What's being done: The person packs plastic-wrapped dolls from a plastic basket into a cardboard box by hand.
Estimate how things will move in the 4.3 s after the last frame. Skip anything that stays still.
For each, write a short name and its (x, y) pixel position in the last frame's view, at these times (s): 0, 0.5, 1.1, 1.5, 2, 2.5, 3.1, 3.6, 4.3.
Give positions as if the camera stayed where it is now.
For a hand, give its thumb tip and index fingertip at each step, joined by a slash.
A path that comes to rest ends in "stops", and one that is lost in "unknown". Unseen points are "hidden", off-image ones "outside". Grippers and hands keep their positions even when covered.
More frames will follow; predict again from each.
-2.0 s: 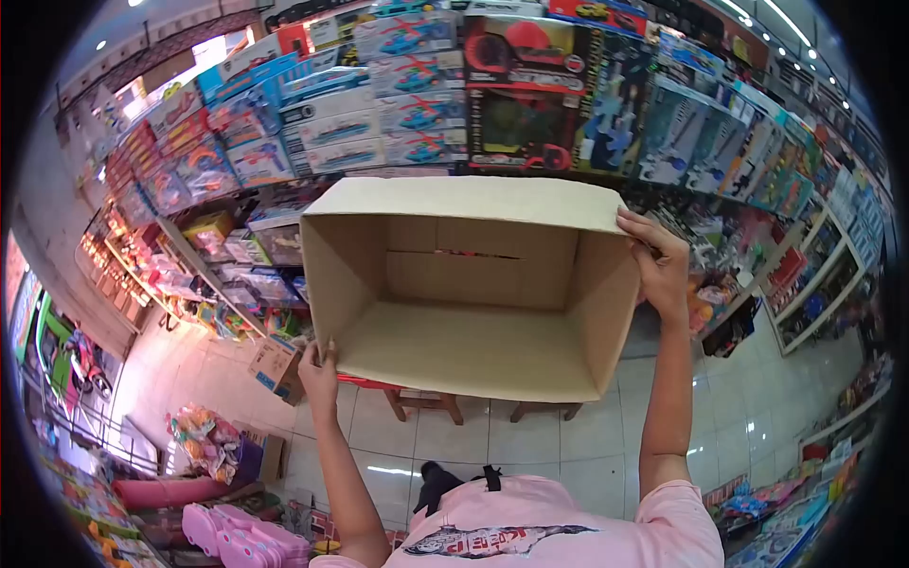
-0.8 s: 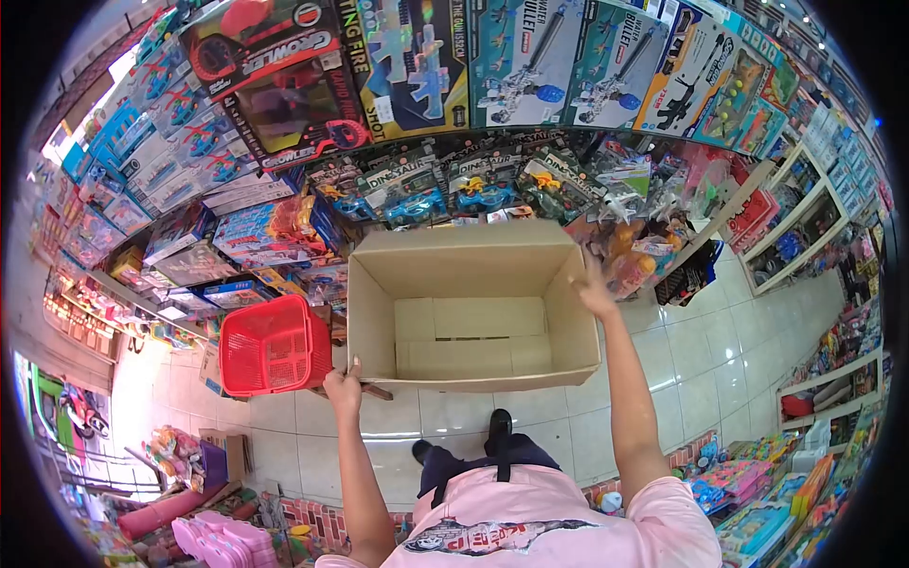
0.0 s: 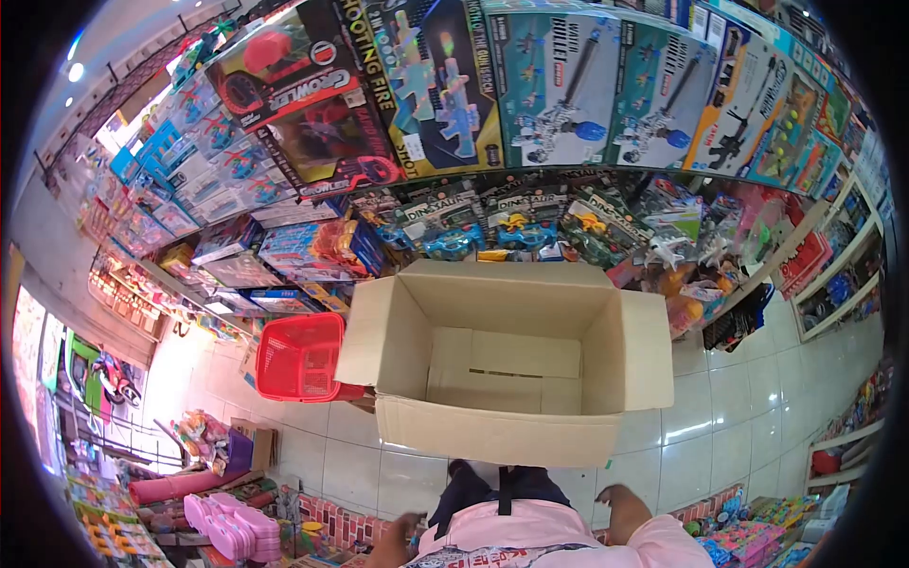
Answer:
red plastic basket: (301, 356) (301, 356) (301, 356) (301, 356) (314, 349) (266, 374) (232, 385) (228, 372) (250, 369)
left hand: (427, 509)/(430, 511) (382, 499)/(384, 499) (311, 455)/(316, 454) (277, 413)/(280, 411) (241, 379)/(259, 380) (211, 401)/(224, 401) (217, 422)/(217, 421) (208, 394)/(213, 400) (246, 392)/(249, 398)
right hand: (586, 496)/(592, 497) (516, 457)/(521, 464) (379, 422)/(385, 421) (339, 384)/(354, 379) (323, 348)/(332, 345) (257, 331)/(266, 332) (209, 355)/(217, 344) (228, 359)/(229, 355) (253, 350)/(257, 347)

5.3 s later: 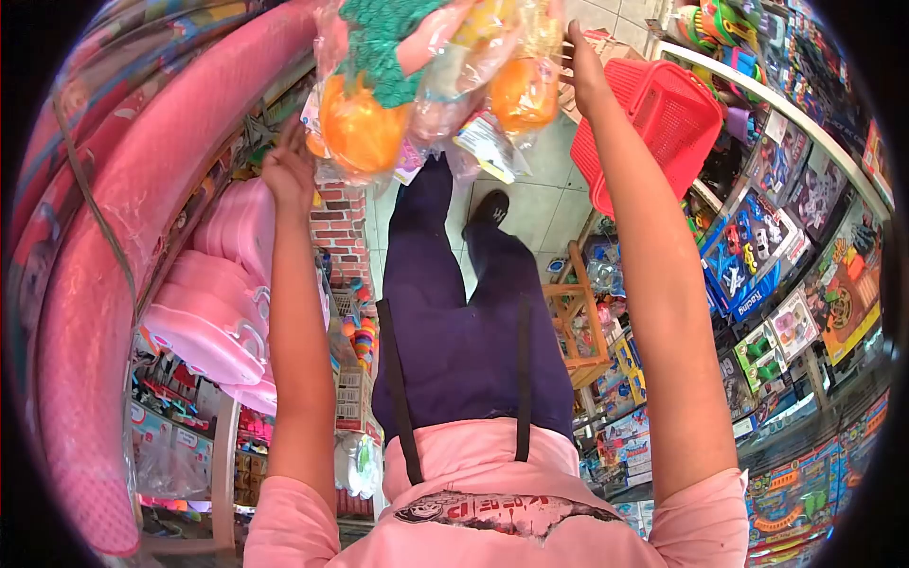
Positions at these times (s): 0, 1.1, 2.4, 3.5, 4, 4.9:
purple basket of wrapped dolls: (440, 78) (617, 359) (570, 439) stops
wrapped doll in green dress: (376, 57) (669, 489) (587, 490) (595, 528) (601, 523) (527, 549)
small wrapped doll in yellow dress: (462, 57) (633, 446) (570, 468) (579, 505) (577, 489) (472, 518)
wrapped doll in pink floral dress: hidden hidden (614, 410) (587, 455) stops
wrapped doll in gold dress: (523, 50) (654, 405) (565, 458) (573, 465) stops
left hand: (284, 139)/(298, 115) (645, 375)/(653, 356) (587, 426)/(593, 409) (611, 485)/(612, 470) (611, 466)/(609, 455) (540, 496)/(531, 488)
right hand: (567, 30)/(554, 37) (654, 372)/(649, 344) (563, 470)/(567, 461) (583, 504)/(586, 499) (572, 475)/(562, 488) (458, 520)/(466, 513)

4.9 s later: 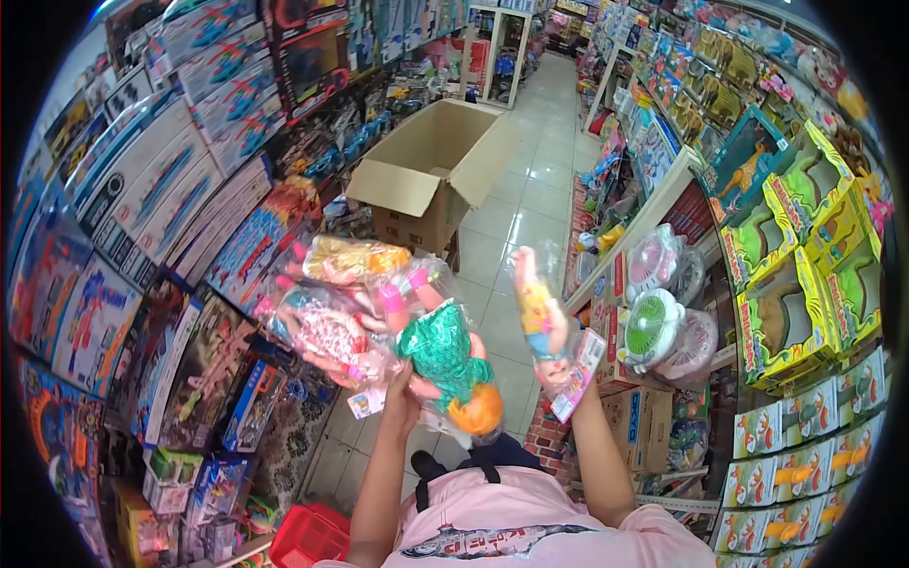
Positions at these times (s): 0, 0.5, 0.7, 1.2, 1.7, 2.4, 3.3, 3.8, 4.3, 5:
wrapped doll in green dress: (443, 351) (495, 267) (496, 242) (494, 185) (421, 136) (386, 128) (442, 193) (445, 208) (447, 223) (443, 210)
small wrapped doll in yellow dress: (541, 319) (572, 250) (561, 260) (544, 210) (550, 147) (436, 111) (462, 187) (462, 185) (463, 190) (458, 180)
left hand: (405, 362)/(420, 350) (469, 271)/(484, 264) (492, 257)/(497, 255) (484, 186)/(492, 186) (430, 143)/(429, 143) (409, 136)/(393, 138) (436, 203)/(428, 199) (435, 209)/(432, 213) (436, 227)/(435, 231) (434, 213)/(423, 220)
right hand: (567, 313)/(548, 312) (632, 250)/(584, 244) (598, 248)/(571, 250) (556, 199)/(540, 207) (564, 144)/(547, 145) (451, 112)/(438, 107) (468, 190)/(452, 195) (471, 185)/(452, 191) (471, 190)/(449, 197) (449, 184)/(440, 186)

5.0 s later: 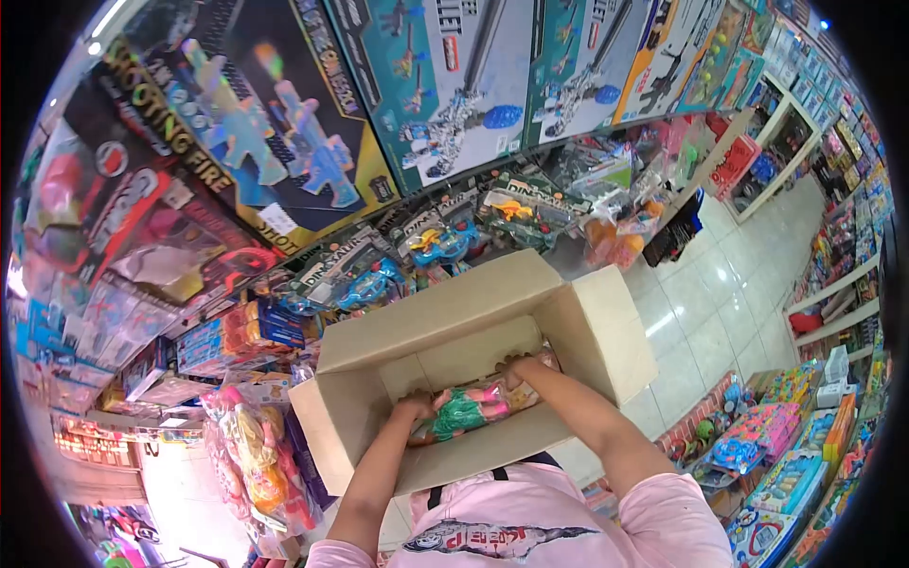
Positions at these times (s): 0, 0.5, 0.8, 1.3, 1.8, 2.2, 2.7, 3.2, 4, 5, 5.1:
wrapped doll in pink floral dress: (224, 461) (224, 461) (224, 461) (224, 461) (224, 461) (224, 461) (224, 461) (218, 465) (202, 477) (197, 467) (193, 467)
wrapped doll in gold dress: hidden hidden hidden hidden hidden hidden hidden (226, 494) (218, 494) (212, 501) (210, 510)
left hand: (435, 418)/(430, 404) (320, 424)/(325, 430) (401, 491)/(398, 480) (390, 521)/(394, 521) outside (357, 565)/(363, 563) (214, 500)/(212, 493) (217, 498)/(204, 469) (191, 494)/(194, 483) (184, 486)/(190, 474) (181, 487)/(187, 473)
right hand: (503, 384)/(500, 369) (656, 317)/(650, 322) (590, 394)/(585, 394) (498, 473)/(508, 477) (441, 505)/(450, 502) (421, 501)/(428, 499) (279, 442)/(298, 434) (215, 506)/(209, 494) (214, 500)/(216, 487) (212, 509)/(214, 494) (209, 522)/(216, 504)

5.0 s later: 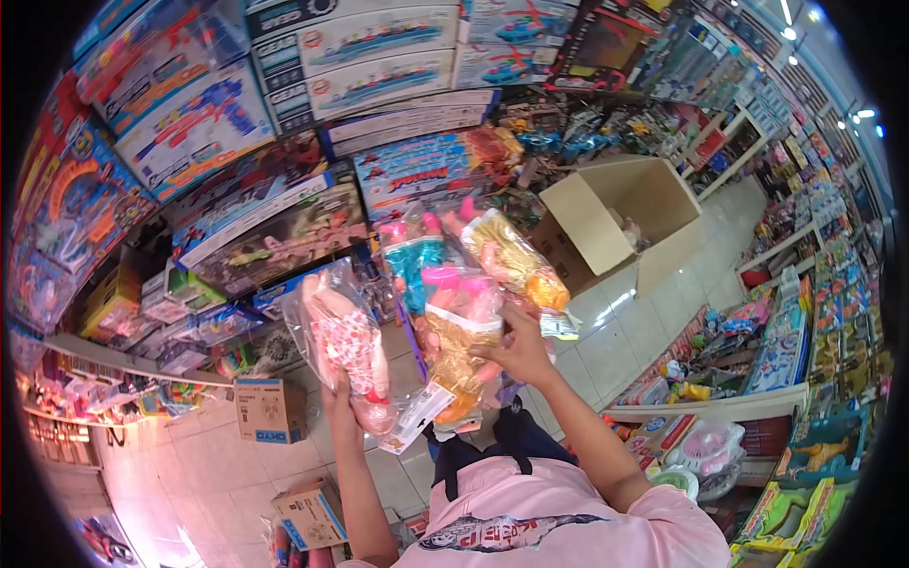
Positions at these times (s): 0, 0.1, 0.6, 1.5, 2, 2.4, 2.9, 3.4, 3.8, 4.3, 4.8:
wrapped doll in pink floral dress: (348, 345) (355, 338) (548, 305) (638, 243) (625, 179) (607, 169) (603, 193) (604, 198) (633, 199) (591, 212) (584, 213)
wrapped doll in gold dress: (462, 345) (494, 339) (668, 330) (710, 305) (724, 247) (708, 164) (631, 203) (616, 211) (636, 200) (620, 205) (617, 208)
left hand: (342, 373)/(337, 358) (351, 366)/(346, 349) (552, 333)/(533, 312) (642, 259)/(625, 248) (623, 187)/(611, 182) (616, 181)/(594, 178) (623, 203)/(597, 209) (615, 206)/(591, 209) (627, 204)/(615, 200) (578, 218)/(573, 204) (573, 223)/(561, 206)
right hand: (476, 351)/(493, 311) (523, 341)/(534, 300) (709, 337)/(694, 325) (732, 314)/(721, 304) (746, 255)/(734, 245) (722, 169)/(719, 162) (629, 210)/(612, 204) (610, 224)/(599, 211) (618, 189)/(609, 197) (604, 218)/(593, 205) (597, 221)/(590, 204)

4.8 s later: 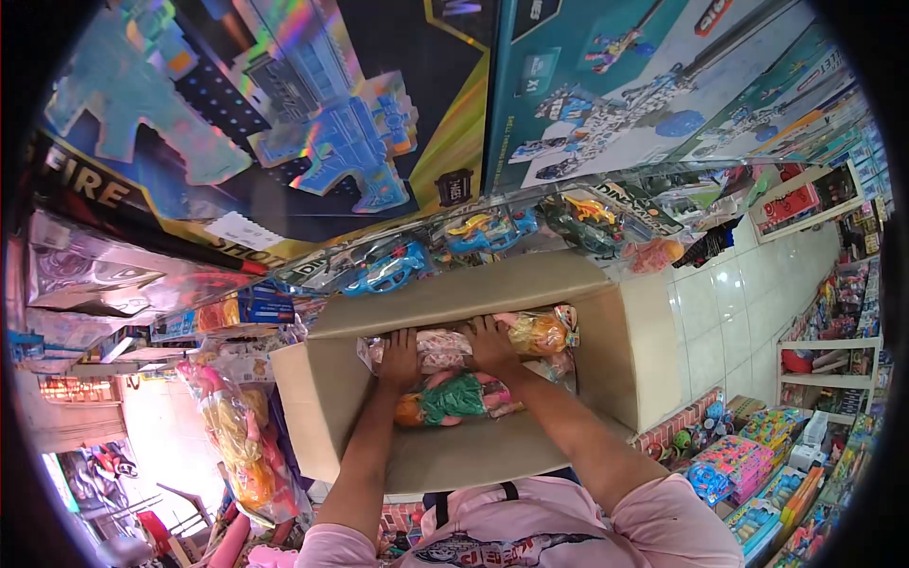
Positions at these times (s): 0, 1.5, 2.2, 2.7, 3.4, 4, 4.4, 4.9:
wrapped doll in pink floral dress: (438, 349) (434, 401) stops
wrapped doll in gold dress: (528, 334) (526, 359) stops
wrapped doll in gold dress: (234, 437) (234, 437) (234, 437) (234, 437) (234, 437) (234, 437) (239, 443) (199, 438)
left hand: (424, 355)/(411, 325) (393, 457)/(391, 454) (396, 484)/(385, 477) (372, 498)/(365, 492) (275, 494)/(275, 492) (199, 465)/(200, 455) (215, 477)/(216, 463) (171, 450)/(181, 440)
right hand: (468, 359)/(466, 328) (546, 460)/(546, 462) (486, 531)/(486, 531) (436, 552)/(434, 550) (388, 552)/(391, 555) (250, 511)/(272, 510) (244, 498)/(261, 491) (211, 515)/(209, 505)

